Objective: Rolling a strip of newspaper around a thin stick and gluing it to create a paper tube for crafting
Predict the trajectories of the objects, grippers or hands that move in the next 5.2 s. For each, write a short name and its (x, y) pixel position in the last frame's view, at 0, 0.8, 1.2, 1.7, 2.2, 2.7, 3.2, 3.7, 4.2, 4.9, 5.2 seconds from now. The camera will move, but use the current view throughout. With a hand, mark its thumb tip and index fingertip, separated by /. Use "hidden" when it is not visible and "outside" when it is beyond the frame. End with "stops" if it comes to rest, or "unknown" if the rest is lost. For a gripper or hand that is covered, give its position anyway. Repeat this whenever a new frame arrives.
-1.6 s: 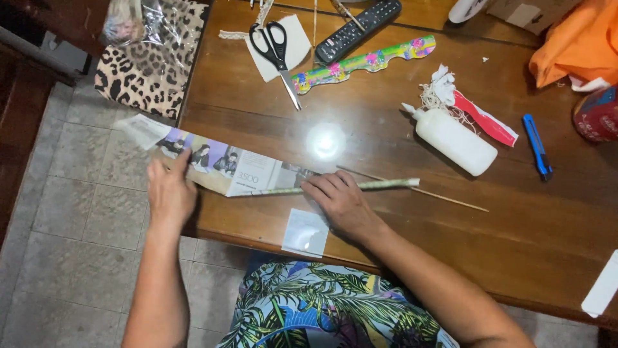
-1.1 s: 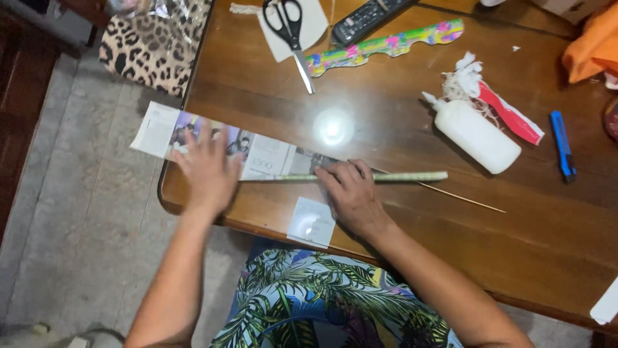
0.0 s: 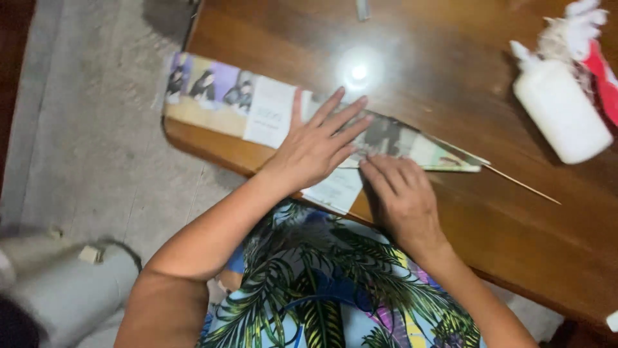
newspaper strip: (295, 116) (317, 120) (318, 123) (318, 124) (316, 120) (329, 122) (332, 122) (329, 123) (324, 121) (319, 124) (319, 124)
thin wooden skewer: (486, 166) (486, 166) (486, 166) (486, 152) (467, 188) (458, 190) (474, 203) (529, 206) (493, 205) (506, 220) (496, 219)
left hand: (355, 147)/(372, 120) (371, 161)/(383, 129) (414, 192)/(436, 175) (423, 200)/(441, 174) (418, 195)/(416, 162) (421, 194)/(419, 158) (425, 193)/(414, 154) (419, 192)/(415, 144) (421, 195)/(403, 187) (420, 204)/(411, 198) (420, 197)/(412, 195)
right hand: (371, 177)/(362, 163) (429, 201)/(439, 191) (439, 180)/(454, 190) (511, 180)/(520, 167) (494, 193)/(488, 193) (481, 199)/(470, 195) (492, 214)/(494, 210) (498, 199)/(505, 194) (443, 199)/(445, 193) (444, 210)/(444, 200) (444, 206)/(448, 200)

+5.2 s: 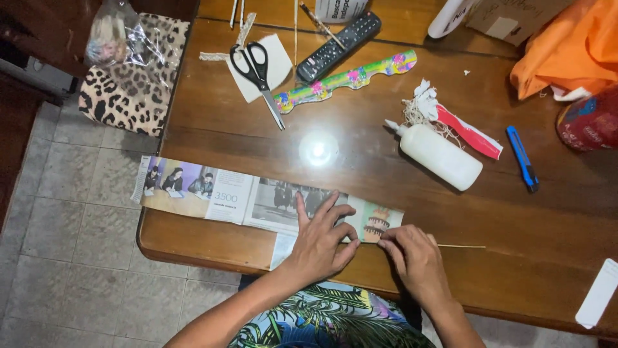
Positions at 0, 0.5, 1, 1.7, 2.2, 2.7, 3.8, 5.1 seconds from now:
thin wooden skewer: (425, 245) (417, 239) (402, 239) (402, 241) (394, 242) (392, 241) (391, 243) (393, 235)
left hand: (356, 241)/(350, 240) (357, 237)/(348, 240) (358, 234)/(351, 238) (359, 244)/(357, 242) (357, 242)/(357, 240) (338, 251)/(357, 240) (336, 244)/(356, 241) (358, 243)/(355, 240)
right hand: (383, 244)/(385, 239) (406, 243)/(406, 240) (414, 238)/(414, 238) (390, 239)/(395, 241) (373, 249)/(379, 243) (373, 243)/(374, 237) (381, 247)/(380, 242) (399, 241)/(402, 232)

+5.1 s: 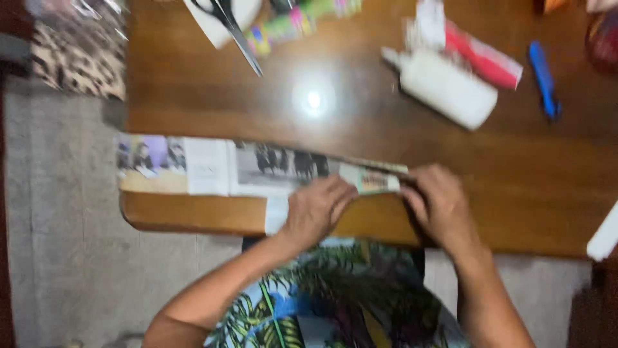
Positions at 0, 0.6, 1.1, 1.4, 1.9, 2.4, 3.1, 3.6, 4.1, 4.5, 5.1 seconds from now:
thin wooden skewer: (394, 189) (399, 192) (390, 195) (387, 197) (388, 195) (382, 198) stops
left hand: (356, 201)/(352, 198) (358, 191)/(355, 192) (359, 198)/(356, 197) (364, 200)/(357, 196) (363, 201)/(357, 196) (362, 201)/(354, 197) (358, 203)/(357, 201) (350, 200)/(351, 197) (347, 216)/(360, 196) (340, 217)/(356, 196) (340, 196)/(335, 160)
right hand: (401, 194)/(403, 184) (393, 199)/(407, 190) (394, 191)/(408, 196) (388, 198)/(396, 197) (371, 207)/(382, 200) (375, 200)/(391, 199) (376, 193)/(395, 200) (381, 192)/(397, 197) (369, 212)/(370, 201) (353, 219)/(363, 199) (348, 218)/(355, 196)

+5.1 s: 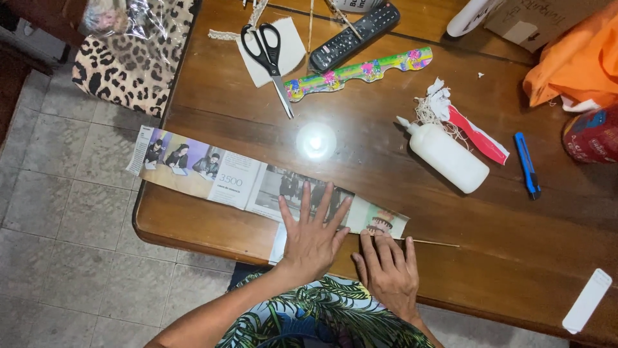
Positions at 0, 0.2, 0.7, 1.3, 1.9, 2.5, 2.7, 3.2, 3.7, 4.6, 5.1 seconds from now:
thin wooden skewer: (386, 237) (385, 237) (386, 236) (386, 232) (399, 233) (371, 232) (367, 233) (356, 228) (356, 226) (355, 221) (353, 219)
left hand: (349, 231)/(351, 197) (348, 229)/(352, 197) (349, 230)/(351, 196) (334, 241)/(364, 224) (331, 243)/(361, 225) (337, 244)/(359, 226) (332, 246)/(360, 226) (340, 243)/(360, 224) (348, 233)/(345, 199) (312, 205)/(304, 171) (309, 200)/(299, 169)
right hand: (354, 253)/(364, 232) (353, 253)/(364, 231) (347, 254)/(363, 229) (355, 255)/(368, 231) (442, 240)/(440, 237) (416, 234)/(416, 235) (411, 238)/(409, 237) (352, 251)/(360, 231) (347, 247)/(357, 224) (344, 241)/(354, 217) (343, 235)/(354, 213)

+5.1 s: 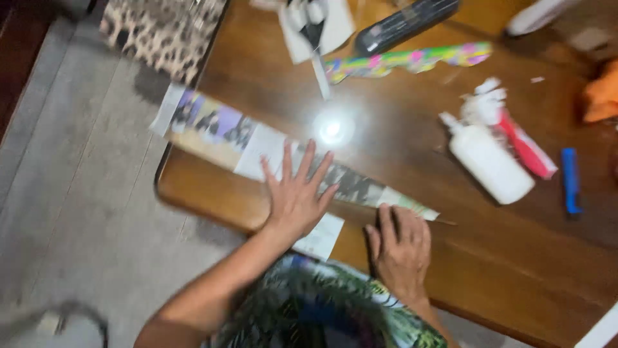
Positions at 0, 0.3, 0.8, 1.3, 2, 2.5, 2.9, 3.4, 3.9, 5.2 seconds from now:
newspaper strip: (292, 164) (288, 164) (286, 162) (293, 158) (285, 157) (280, 150) (310, 74) (266, 75) (247, 75) (257, 104)
thin wooden skewer: (381, 210) (371, 204) (378, 203) (384, 198) (383, 191) (381, 192) (352, 147) (334, 159) (344, 165) (398, 165)
left hand: (337, 185)/(332, 151) (337, 185)/(329, 148) (325, 178)/(316, 143) (322, 175)/(313, 138) (322, 176)/(324, 143) (332, 177)/(323, 176) (335, 131)/(340, 124) (289, 110)/(273, 95) (264, 104)/(257, 93) (296, 132)/(289, 129)
right hand: (368, 224)/(384, 204) (362, 223)/(379, 201) (359, 221)/(379, 197) (353, 221)/(372, 194) (357, 204)/(373, 182) (371, 193)/(371, 187) (373, 176)/(371, 172) (359, 183)/(360, 176) (386, 193)/(386, 190) (523, 186)/(510, 179)

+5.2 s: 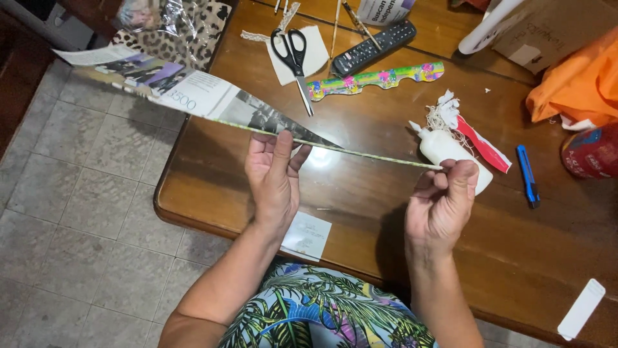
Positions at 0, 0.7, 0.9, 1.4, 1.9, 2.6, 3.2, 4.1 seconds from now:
newspaper strip: (249, 112) (258, 117) (262, 119) (286, 127) (288, 129) (293, 129) (294, 127) (294, 120)
thin wooden skewer: (369, 156) (376, 152) (385, 155) (404, 166) (402, 161) (430, 170) (430, 166) (441, 174)
left hand: (282, 131)/(276, 130) (280, 134)/(284, 138) (291, 137)/(292, 137) (288, 137)/(294, 153) (294, 138)/(293, 143) (304, 142)/(305, 139) (291, 134)/(303, 135) (267, 118)/(273, 126)
right hand: (474, 168)/(463, 164) (468, 167)/(468, 154) (482, 171)/(482, 159) (503, 173)/(494, 172) (493, 178)/(493, 170) (529, 184)/(528, 181) (525, 189)/(538, 180) (546, 195)/(536, 199)

